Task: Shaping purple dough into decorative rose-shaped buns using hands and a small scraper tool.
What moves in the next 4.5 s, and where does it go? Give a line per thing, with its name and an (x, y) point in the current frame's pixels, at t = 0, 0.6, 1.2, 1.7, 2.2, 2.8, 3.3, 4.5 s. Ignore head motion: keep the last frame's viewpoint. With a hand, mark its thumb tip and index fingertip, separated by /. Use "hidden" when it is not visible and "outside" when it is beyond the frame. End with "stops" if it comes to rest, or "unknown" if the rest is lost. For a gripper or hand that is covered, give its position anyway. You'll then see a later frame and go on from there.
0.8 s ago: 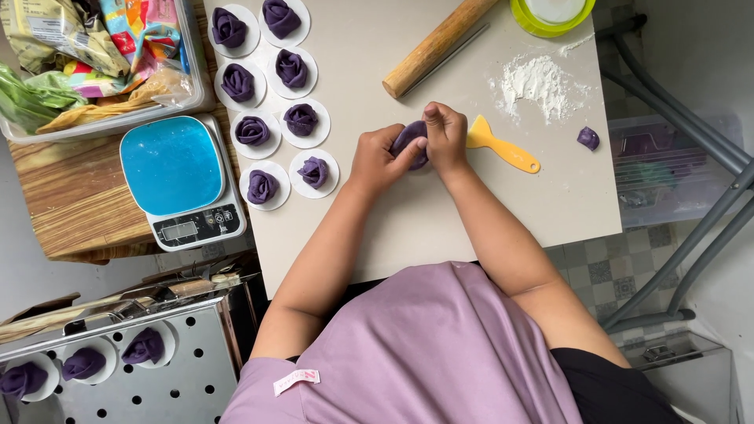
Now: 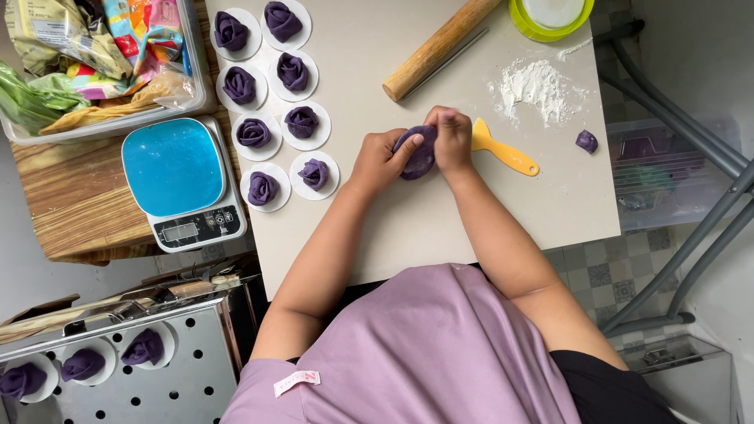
flattened purple dough piece: (417, 152) (420, 153) (418, 149) (417, 148) (423, 147) (416, 143) (415, 132) (432, 141)
left hand: (417, 136)/(409, 156) (419, 141)/(408, 158) (417, 138)/(412, 154) (411, 132)/(407, 152) (414, 134)/(418, 137) (426, 145)/(418, 153) (412, 128)/(418, 136) (431, 153)/(430, 143)
right hand: (446, 108)/(425, 133) (435, 111)/(426, 134) (447, 110)/(425, 133) (456, 110)/(427, 137) (450, 103)/(432, 128) (434, 105)/(430, 126) (502, 65)/(540, 28) (471, 94)/(437, 132)

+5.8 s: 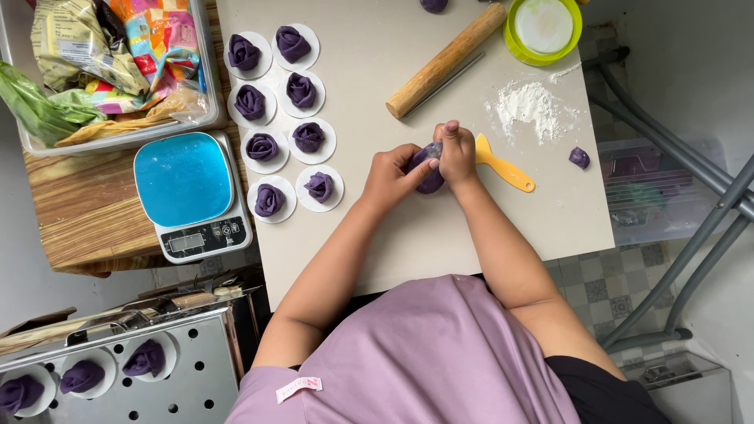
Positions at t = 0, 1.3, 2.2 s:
right hand: (456, 118)/(439, 151) (439, 128)/(434, 153) (461, 126)/(434, 147)

